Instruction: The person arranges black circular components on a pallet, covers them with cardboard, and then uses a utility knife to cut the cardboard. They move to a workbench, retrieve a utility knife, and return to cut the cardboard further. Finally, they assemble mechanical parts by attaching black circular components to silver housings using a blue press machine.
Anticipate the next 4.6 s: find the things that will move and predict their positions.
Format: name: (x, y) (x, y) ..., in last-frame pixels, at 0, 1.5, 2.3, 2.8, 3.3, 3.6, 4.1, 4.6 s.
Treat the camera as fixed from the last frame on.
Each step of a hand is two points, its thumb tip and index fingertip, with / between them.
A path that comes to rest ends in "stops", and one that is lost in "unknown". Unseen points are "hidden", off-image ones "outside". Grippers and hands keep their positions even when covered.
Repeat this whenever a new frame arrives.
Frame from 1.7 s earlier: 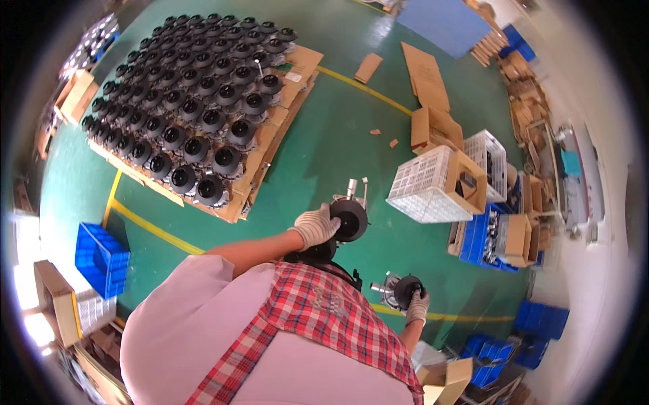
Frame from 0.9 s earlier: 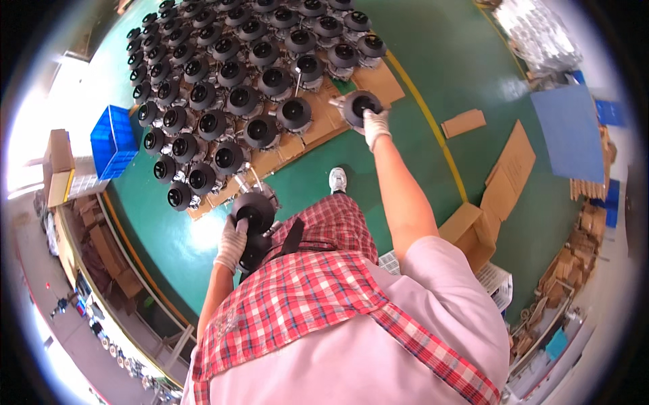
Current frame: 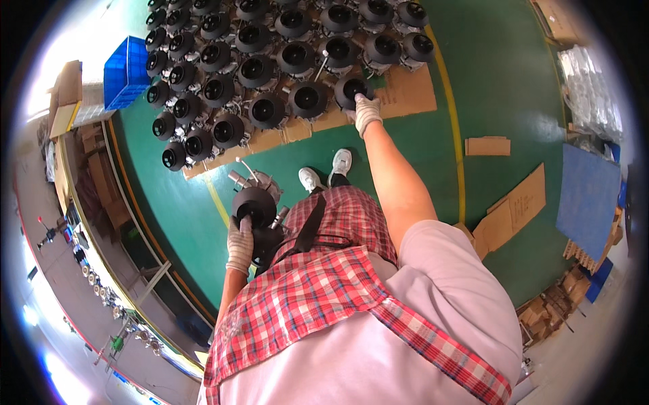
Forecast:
black round component with silver housing: (267, 243) (281, 219) (402, 93) (404, 95) (385, 91) (385, 92) (393, 89) (393, 89)
black round component with silver housing: (255, 206) (264, 178) (265, 208) (281, 202) (278, 202) (280, 203) (357, 129) (443, 102)
left hand: (245, 216)/(233, 213) (258, 188)/(250, 187) (262, 215)/(272, 209) (280, 212)/(288, 207) (275, 215)/(284, 206) (276, 215)/(286, 211) (352, 143)/(337, 128) (319, 150)/(311, 144)
right hand: (356, 95)/(368, 98) (282, 220)/(290, 200) (410, 93)/(414, 91) (414, 89)/(431, 84) (391, 88)/(394, 95) (391, 90)/(391, 95) (367, 135)/(368, 101) (439, 96)/(441, 84)

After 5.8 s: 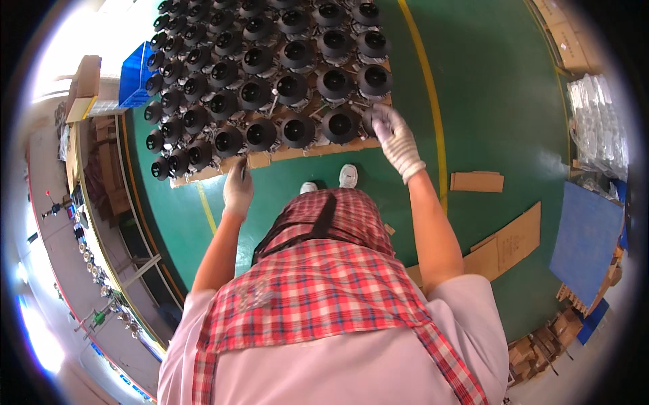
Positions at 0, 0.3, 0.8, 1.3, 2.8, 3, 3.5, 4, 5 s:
large flattened cardboard box: (509, 241) (509, 241) (509, 241) (509, 241) (509, 241) (506, 244) (517, 248) (531, 266) (586, 256)
smaller folded cardboard piece: (479, 261) (479, 261) (479, 261) (479, 261) (479, 261) (479, 261) (486, 269) (508, 311) hidden
left hand: (246, 170)/(243, 158) (279, 118)/(271, 112) (296, 121)/(294, 112) outside (491, 258)/(493, 260) (490, 254)/(492, 256) (495, 257)/(496, 257) (536, 247)/(525, 247) (549, 248)/(541, 244)
right hand: (374, 122)/(375, 109) (418, 214)/(421, 206) (407, 293)/(412, 287) (397, 305)/(402, 300) (468, 251)/(466, 249) (459, 246)/(461, 246) (489, 245)/(485, 244) (528, 269)/(524, 263) (603, 274)/(603, 264)

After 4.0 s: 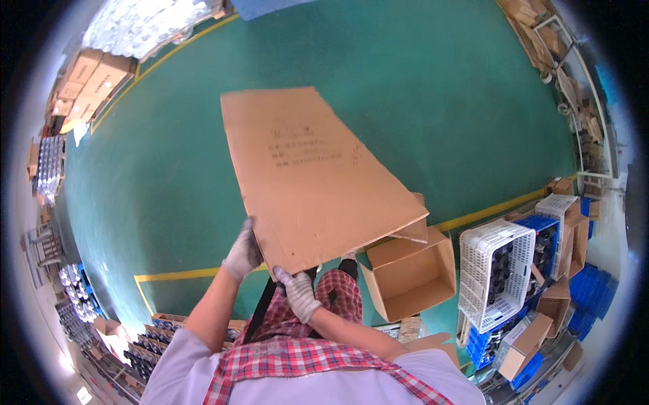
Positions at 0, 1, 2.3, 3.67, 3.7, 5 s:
large flattened cardboard box: (309, 177) (155, 219) outside outside outside outside
left hand: (252, 223)/(271, 225) (191, 371)/(201, 355) outside outside outside outside
right hand: (277, 267)/(276, 267) (84, 352)/(78, 320) outside outside outside (216, 373)/(219, 371)

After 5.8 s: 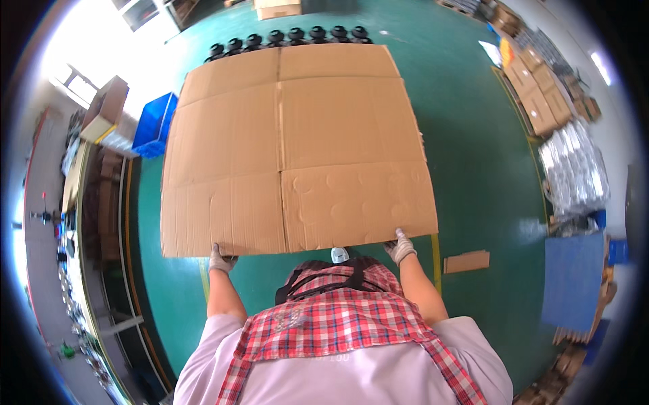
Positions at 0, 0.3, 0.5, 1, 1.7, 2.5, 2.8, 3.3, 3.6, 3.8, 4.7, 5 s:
large flattened cardboard box: (289, 150) (291, 151) (293, 155) (289, 150) (288, 148) (290, 151) (289, 152) (294, 151) (294, 149) (291, 150) (278, 149) (272, 152)
left hand: (213, 241)/(222, 242) (219, 241)/(229, 241) (222, 239)/(232, 238) (217, 236)/(223, 234) (221, 243)/(227, 238) (232, 238)/(239, 241) (231, 239)/(237, 242) (223, 241)/(229, 240) (222, 241)/(228, 239) (223, 239)/(228, 239) (186, 242)/(193, 241) (195, 243)/(201, 245)
right hand: (397, 229)/(393, 230) (402, 229)/(401, 227) (400, 226)/(400, 226) (392, 222)/(389, 228) (392, 226)/(390, 226) (416, 223)/(415, 231) (416, 224)/(418, 231) (411, 228)/(407, 233) (410, 228)/(407, 233) (415, 228)/(411, 233) (287, 222)/(280, 202) (287, 226)/(285, 202)

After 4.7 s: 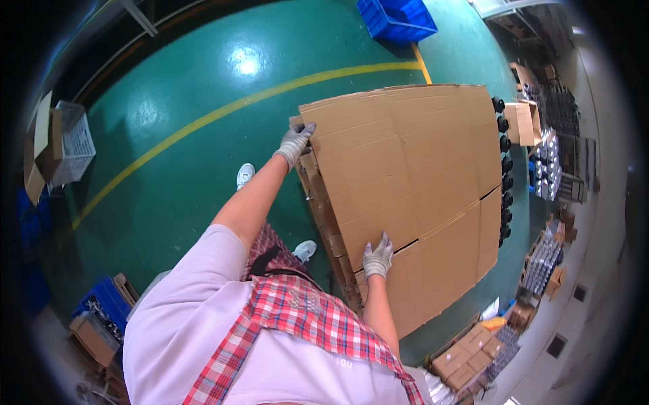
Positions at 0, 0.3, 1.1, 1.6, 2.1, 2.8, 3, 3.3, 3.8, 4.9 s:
large flattened cardboard box: (416, 192) (409, 174) (469, 210) stops
left hand: (315, 123)/(311, 125) (316, 137)/(313, 142) (196, 80)/(196, 87) (175, 15)/(174, 19) outside (185, 2)/(181, 7) outside outside outside (199, 22)/(195, 35)
right hand: (369, 244)/(386, 232) (365, 245)/(385, 234) (374, 217)/(374, 235) outside outside outside outside outside outside outside

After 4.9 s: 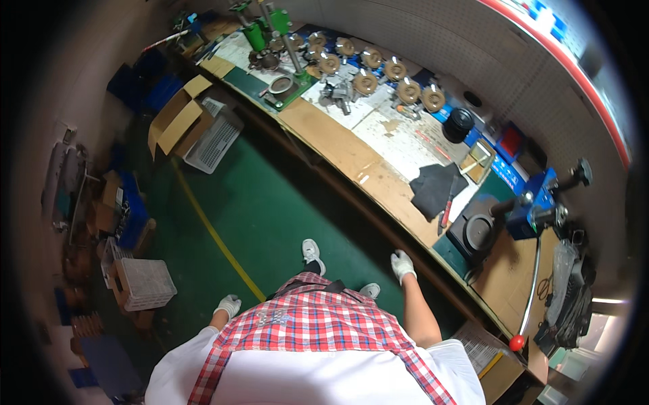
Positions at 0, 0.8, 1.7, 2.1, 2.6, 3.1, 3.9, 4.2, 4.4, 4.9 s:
blue utility knife: hidden (213, 49) (213, 49) (212, 50) (218, 51) (189, 65) (138, 198) (139, 225) (125, 242) (123, 347)
left hand: (240, 300)/(236, 298) (213, 248)/(210, 249) (202, 125)/(203, 126) (215, 58)/(210, 55) (220, 55)/(218, 58) (197, 83)/(198, 82) (226, 283)/(233, 285) (210, 289)/(217, 293) (197, 295)/(204, 297) (175, 355)/(179, 358)
right hand: (392, 254)/(397, 251) (251, 121)/(257, 115) (270, 98)/(277, 95) (259, 101)/(269, 96) (239, 86)/(247, 84) (191, 66)/(192, 73) (136, 198)/(139, 201) (142, 228)/(142, 230) (125, 244)/(126, 243) (127, 347)/(129, 347)

